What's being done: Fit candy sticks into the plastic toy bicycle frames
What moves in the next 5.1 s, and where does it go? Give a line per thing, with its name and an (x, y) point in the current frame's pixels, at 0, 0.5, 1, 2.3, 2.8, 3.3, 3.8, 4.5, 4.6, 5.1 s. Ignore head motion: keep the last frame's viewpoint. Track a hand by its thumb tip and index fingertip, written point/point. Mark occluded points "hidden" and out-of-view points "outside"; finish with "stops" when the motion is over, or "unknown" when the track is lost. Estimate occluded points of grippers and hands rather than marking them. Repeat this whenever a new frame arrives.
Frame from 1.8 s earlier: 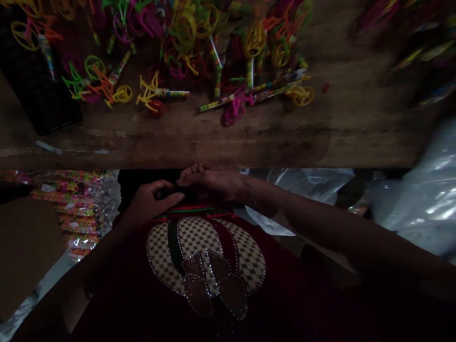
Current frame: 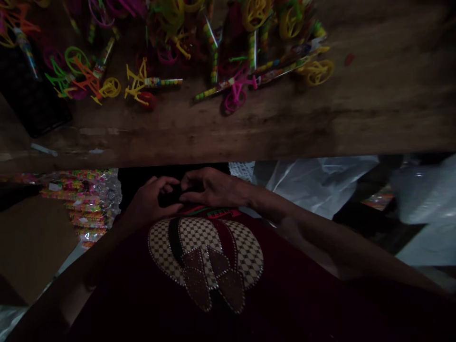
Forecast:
left hand: (178, 205)/(177, 186) (182, 204)/(177, 193) (181, 198)/(172, 191) (171, 185)/(167, 190) (172, 184)/(167, 188) (171, 185)/(168, 189) (175, 189)/(173, 188) (180, 201)/(175, 189) (181, 202)/(177, 190) (178, 202)/(180, 189)
right hand: (178, 199)/(183, 196) (182, 196)/(187, 201) (182, 185)/(188, 189) (189, 195)/(179, 185) (201, 183)/(194, 186) (175, 185)/(171, 174) (178, 189)/(187, 188) (183, 184)/(195, 181) (182, 189)/(191, 188) (182, 197)/(193, 200)

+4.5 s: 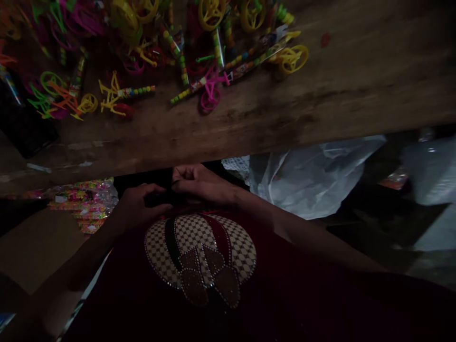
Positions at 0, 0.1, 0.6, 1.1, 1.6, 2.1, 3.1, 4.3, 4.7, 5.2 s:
right hand: (169, 189)/(182, 185) (169, 194)/(180, 192) (172, 201)/(184, 203) (169, 195)/(174, 197) (174, 198)/(178, 200) (169, 204)/(174, 206) (173, 188)/(181, 191) (174, 188)/(182, 193) (173, 185)/(182, 191) (169, 184)/(176, 188)

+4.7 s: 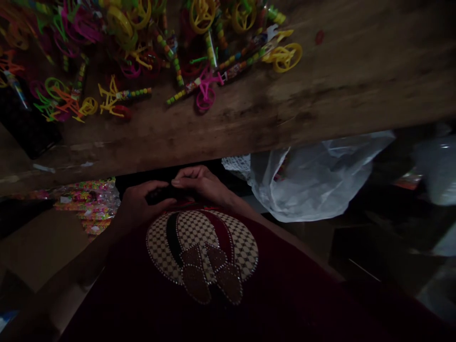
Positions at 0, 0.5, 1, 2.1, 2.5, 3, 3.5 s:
left hand: (175, 200)/(170, 187) (173, 203)/(168, 194) (171, 192)/(172, 187) (162, 198)/(163, 192) (161, 199)/(157, 204) (164, 196)/(159, 201) (166, 195)/(160, 199)
right hand: (170, 184)/(179, 190) (166, 183)/(173, 188) (167, 183)/(173, 185) (165, 178)/(169, 183) (188, 177)/(178, 178) (183, 191)/(178, 189) (266, 208)/(249, 207)

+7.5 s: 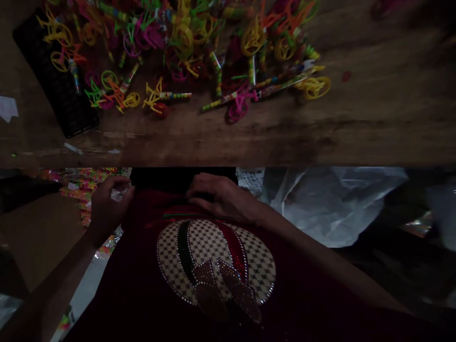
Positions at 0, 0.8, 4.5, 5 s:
left hand: (135, 188)/(132, 184) (173, 211)/(173, 202) unknown
right hand: (189, 200)/(186, 203) (179, 208)/(177, 202) unknown

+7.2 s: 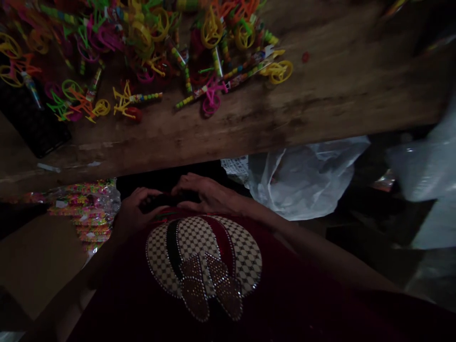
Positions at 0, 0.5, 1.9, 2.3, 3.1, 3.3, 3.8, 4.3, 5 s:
left hand: (169, 206)/(164, 197) (165, 209)/(165, 197) (167, 209)/(161, 198) (171, 207)/(160, 197) (164, 205)/(163, 201) (159, 205)/(163, 200) (160, 195)/(160, 196) (154, 193)/(153, 193) (164, 195)/(160, 198)
right hand: (177, 206)/(173, 200) (181, 198)/(180, 199) (170, 201)/(174, 203) (177, 200)/(173, 204) (174, 196)/(173, 197) (173, 194)/(172, 196) (173, 200)/(171, 193) (161, 205)/(156, 191) (165, 201)/(164, 195)

